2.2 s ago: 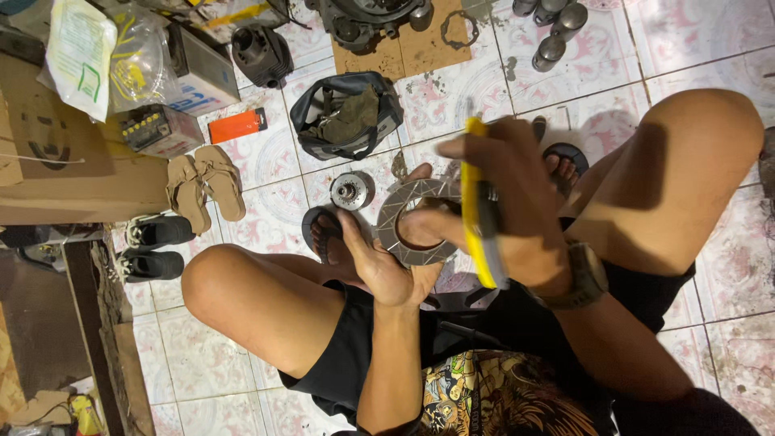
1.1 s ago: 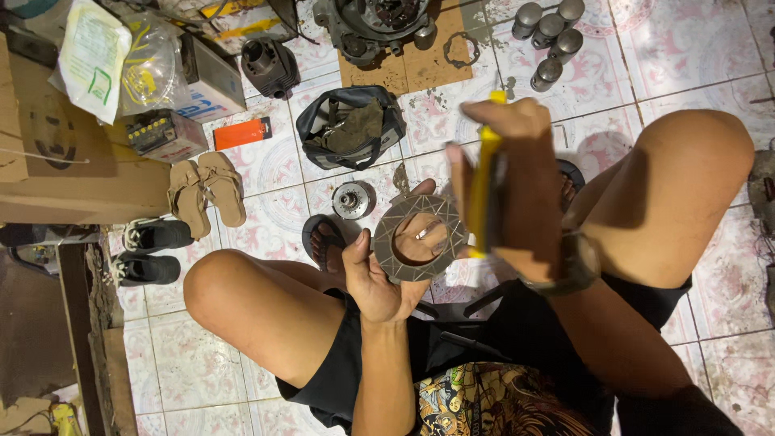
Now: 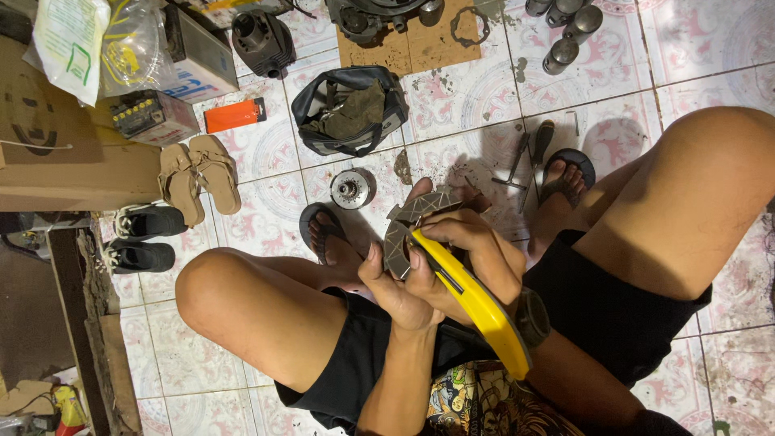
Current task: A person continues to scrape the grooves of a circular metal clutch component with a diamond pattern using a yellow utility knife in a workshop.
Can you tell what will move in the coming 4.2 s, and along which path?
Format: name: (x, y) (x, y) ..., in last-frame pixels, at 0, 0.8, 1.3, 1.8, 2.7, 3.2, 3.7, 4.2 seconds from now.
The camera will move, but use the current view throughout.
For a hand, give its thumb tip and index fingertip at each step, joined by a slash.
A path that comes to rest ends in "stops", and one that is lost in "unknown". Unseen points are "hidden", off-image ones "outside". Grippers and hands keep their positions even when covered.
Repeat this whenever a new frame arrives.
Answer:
grooved metal clutch ring: (424, 234) (430, 251) (379, 219) (350, 231) (366, 228) stops
yellow utility knife: (472, 297) (517, 227) (497, 240) (499, 271) (483, 282) (482, 280) (471, 286) (466, 291)
left hand: (393, 256)/(422, 188) (368, 240)/(430, 210) (310, 260)/(341, 186) (294, 257)/(318, 180) (311, 250)/(356, 175) (299, 247)/(352, 179) (310, 245)/(354, 185) (319, 246)/(357, 188)
right hand: (404, 257)/(426, 235) (436, 205)/(441, 176) (443, 211)/(451, 190) (461, 249)/(444, 234) (423, 253)/(428, 236) (422, 254)/(419, 237) stops

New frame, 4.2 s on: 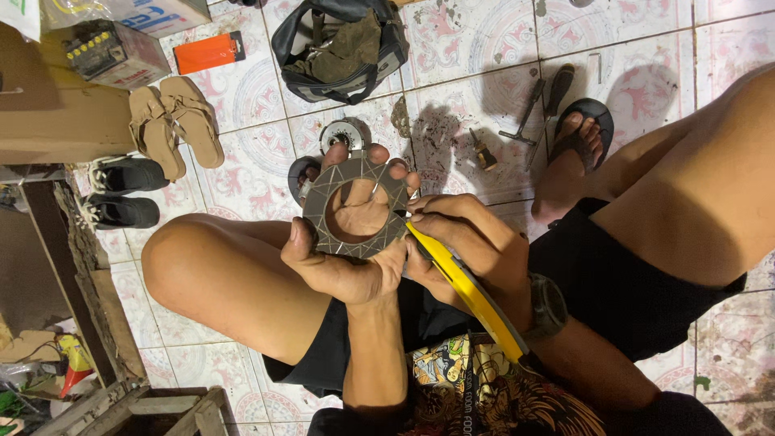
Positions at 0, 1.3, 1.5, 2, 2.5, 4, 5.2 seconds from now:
yellow utility knife: (467, 286) (482, 305) (508, 286) (499, 283) (494, 284) (506, 279) (493, 293)
right hand: (412, 244)/(410, 225) (425, 253)/(424, 246) (427, 254)/(431, 234) (426, 245)/(427, 227) (425, 246)/(423, 226) (427, 243)/(429, 225) (429, 245)/(430, 230)

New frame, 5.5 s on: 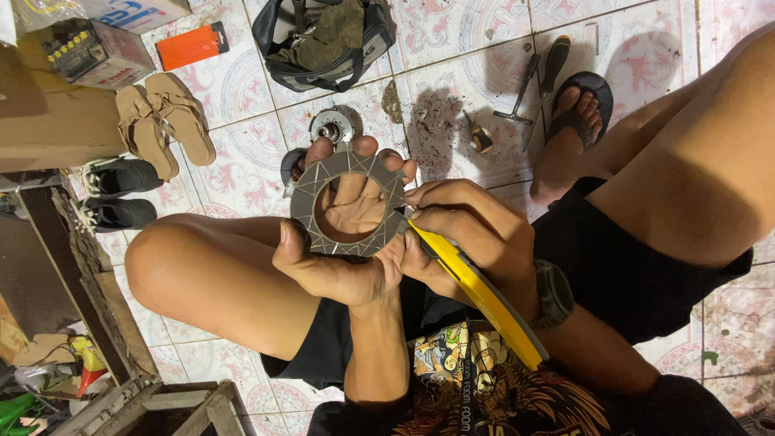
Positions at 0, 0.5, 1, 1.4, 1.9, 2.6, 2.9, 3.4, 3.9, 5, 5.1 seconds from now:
grooved metal clutch ring: (348, 203) (346, 201) (333, 206) (340, 202) (361, 193) (337, 211) (332, 209) (339, 213) stops
yellow utility knife: (480, 289) (484, 299) (532, 280) (527, 265) (561, 244) (520, 260) (515, 237) (515, 246) (510, 251) (512, 259) (508, 262)
left hand: (286, 233)/(325, 154) (286, 234)/(324, 153) (268, 235)/(303, 152) (264, 231)/(317, 145) (273, 202)/(341, 116) (261, 266)/(291, 159) (255, 274)/(272, 163) (265, 241)/(287, 190) (274, 244)/(288, 187) stops
right hand: (407, 238)/(409, 226) (408, 244)/(414, 235) (431, 241)/(446, 223) (435, 229)/(457, 213) (454, 225)/(468, 206) (420, 229)/(431, 219) (413, 223)/(433, 201) (407, 222)/(421, 211) (407, 224)/(413, 210) (412, 231)/(425, 213) (407, 231)/(417, 217)

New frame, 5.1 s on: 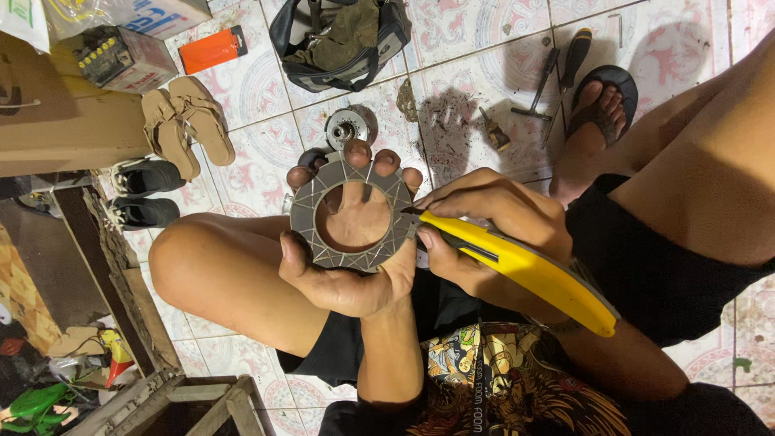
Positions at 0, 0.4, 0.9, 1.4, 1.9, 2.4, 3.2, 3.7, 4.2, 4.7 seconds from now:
left hand: (287, 246)/(303, 188) (288, 246)/(308, 186) (297, 244)/(318, 187) (292, 247)/(312, 186) (294, 250)/(314, 185) (295, 252)/(312, 190) (299, 253)/(317, 187) (295, 255)/(312, 191) (300, 255)/(319, 187) (301, 253)/(321, 186)

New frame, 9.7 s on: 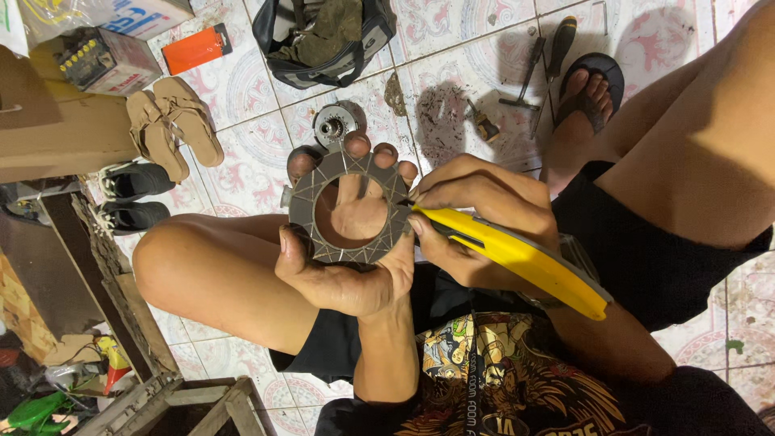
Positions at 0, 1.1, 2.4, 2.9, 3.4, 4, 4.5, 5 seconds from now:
yellow utility knife: (513, 253) (518, 253) (524, 257) (523, 257) (528, 256) (524, 244) (484, 228) (526, 265)
right hand: (412, 222)/(419, 210) (414, 223)/(423, 212) (417, 223)/(426, 214) (417, 222)/(425, 210) (421, 223)/(429, 210) (444, 211)/(450, 183) (415, 199)/(452, 155) (446, 248)/(431, 210)

